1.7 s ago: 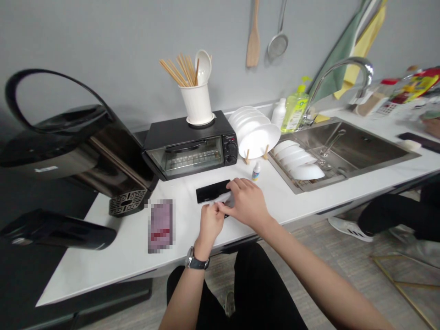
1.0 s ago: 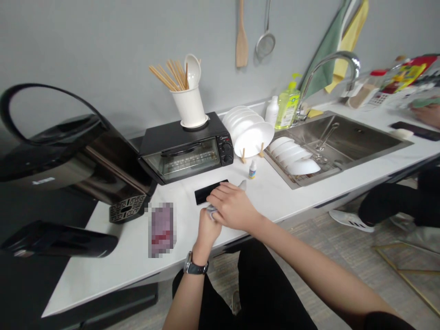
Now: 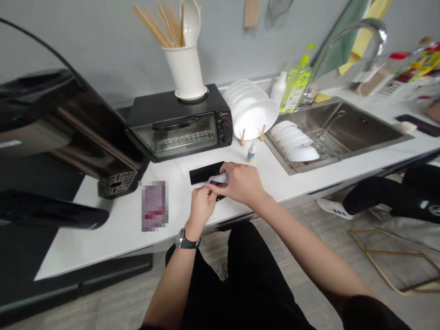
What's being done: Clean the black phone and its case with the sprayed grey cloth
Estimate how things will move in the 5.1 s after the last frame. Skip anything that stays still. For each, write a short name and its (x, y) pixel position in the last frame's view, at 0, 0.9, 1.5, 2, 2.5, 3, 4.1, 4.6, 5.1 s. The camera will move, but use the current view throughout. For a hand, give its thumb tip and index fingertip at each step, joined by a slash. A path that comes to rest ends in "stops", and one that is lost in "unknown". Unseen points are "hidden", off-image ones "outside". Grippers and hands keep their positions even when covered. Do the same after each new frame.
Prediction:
grey cloth: (219, 179) (225, 175) (238, 170) (240, 176) (238, 174) (236, 171) (219, 184) (232, 166) (238, 167)
left hand: (214, 192)/(215, 201) (215, 190)/(217, 198) (214, 191)/(215, 198) (211, 190)/(212, 198) (214, 190)/(216, 198) (211, 189)/(215, 187) (213, 191)/(217, 197) (210, 192)/(214, 198) (213, 195)/(217, 201)
right hand: (211, 184)/(221, 175) (211, 185)/(218, 179) (204, 189)/(205, 192) (203, 187)/(205, 185) (208, 186)/(209, 176) (200, 188)/(191, 189) (212, 184)/(219, 181) (203, 185)/(202, 187) (205, 188)/(208, 185)

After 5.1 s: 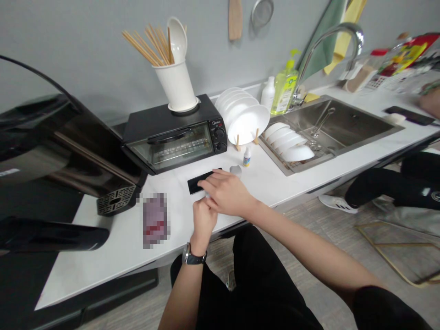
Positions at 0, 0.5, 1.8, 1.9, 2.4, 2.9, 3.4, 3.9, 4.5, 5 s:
black phone case: hidden (223, 190) (219, 192) (220, 190) (220, 194) (219, 197) (227, 196) stops
grey cloth: (234, 171) (222, 183) (210, 186) (215, 180) (207, 189) (214, 178) (238, 182) (248, 184) (250, 178) (247, 177)
left hand: (212, 201)/(216, 207) (214, 198)/(220, 202) (214, 197)/(220, 200) (213, 197)/(219, 203) (213, 196)/(217, 204) (218, 194)/(222, 199) (222, 204)/(222, 201) stops
right hand: (202, 195)/(205, 192) (211, 187)/(222, 178) (207, 194)/(201, 182) (208, 192)/(209, 179) (208, 199)/(204, 185) (197, 208)/(208, 192) (242, 179)/(237, 178) (230, 201)/(222, 186) (224, 201)/(224, 186) (225, 203)/(222, 182)

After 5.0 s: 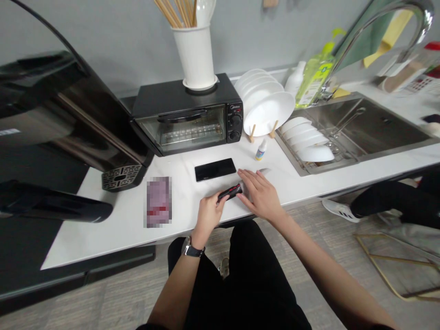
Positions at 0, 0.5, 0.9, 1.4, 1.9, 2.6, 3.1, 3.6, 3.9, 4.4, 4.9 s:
black phone case: (235, 191) (240, 188) (240, 188) (238, 188) (237, 189) (235, 191) (229, 193) (244, 188) (233, 193) (226, 193) (245, 186)
grey cloth: (261, 172) (231, 187) (208, 199) hidden hidden (244, 179) (234, 180) (244, 179) (250, 179) (225, 191) (211, 195)
left hand: (226, 196)/(228, 194) (221, 198)/(222, 204) stops
right hand: (234, 197)/(234, 174) (205, 207)/(207, 197) (210, 197)/(216, 197) (208, 196)/(216, 196) (210, 196)/(218, 197) (236, 178)/(237, 185) (230, 182)/(232, 187) (222, 189)/(227, 193) (242, 178)/(242, 184) (233, 184)/(234, 188) (221, 191)/(223, 193)

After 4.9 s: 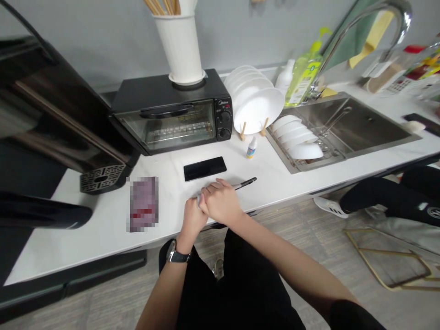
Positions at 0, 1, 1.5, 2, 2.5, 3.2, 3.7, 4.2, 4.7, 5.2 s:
black phone case: (236, 187) (224, 194) (223, 192) (218, 191) (219, 189) (220, 191) (224, 201) (225, 195) (232, 201) (226, 197)
grey cloth: (200, 197) (243, 177) (228, 189) (233, 186) (220, 186) (235, 182) (254, 171) (209, 194) (216, 197) (208, 198)
left hand: (208, 201)/(210, 207) (213, 197)/(214, 199) (212, 198)/(213, 199) (214, 191)/(214, 195) (213, 192)/(217, 197) (213, 194)/(220, 189) (202, 209)/(206, 189) (211, 215)/(196, 185) (224, 217)/(212, 181) (217, 215)/(198, 179)
right hand: (210, 192)/(213, 194) (234, 177)/(232, 180) (230, 177)/(226, 178) (240, 172)/(228, 182) (216, 169)/(222, 182) (236, 187)/(236, 199) (248, 171)/(244, 174) (212, 218)/(204, 201) (227, 209)/(215, 206) (213, 210)/(205, 209)

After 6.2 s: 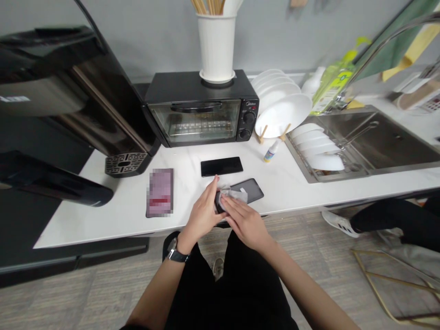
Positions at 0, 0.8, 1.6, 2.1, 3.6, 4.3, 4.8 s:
black phone case: (239, 194) (240, 195) (238, 195) (241, 193) (241, 194) (240, 184) (250, 188)
grey cloth: (233, 195) (239, 198) (255, 193) (228, 199) (227, 195) (256, 208) (252, 200)
left hand: (227, 210)/(218, 176) (230, 211)/(217, 175) (232, 212)/(218, 175) (221, 207)/(217, 176) (224, 207)/(218, 177) (231, 192)/(233, 191) (214, 180)/(214, 168)
right hand: (231, 220)/(221, 203) (243, 219)/(236, 203) (258, 210)/(256, 195) (221, 225)/(215, 208) (226, 223)/(220, 204) (259, 200)/(255, 187) (253, 199)/(250, 189)

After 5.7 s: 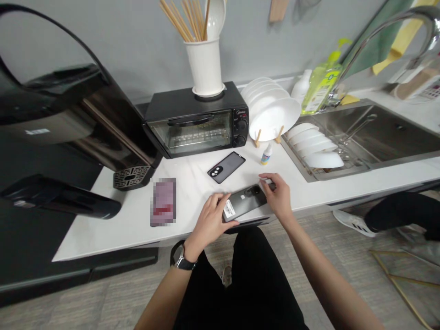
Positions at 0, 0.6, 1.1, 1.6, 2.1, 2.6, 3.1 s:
grey cloth: (268, 182) (221, 210) (220, 210) (219, 210) (220, 210) (221, 212) (222, 206)
left hand: (237, 223)/(233, 194) (225, 218)/(214, 186) (223, 217)/(214, 186) (223, 218)/(215, 186) (226, 219)/(216, 186) stops
right hand: (259, 181)/(256, 178) (229, 225)/(224, 206) (220, 231)/(219, 205) (216, 232)/(216, 207) (220, 228)/(219, 206) (222, 229)/(217, 210) (222, 222)/(221, 202)

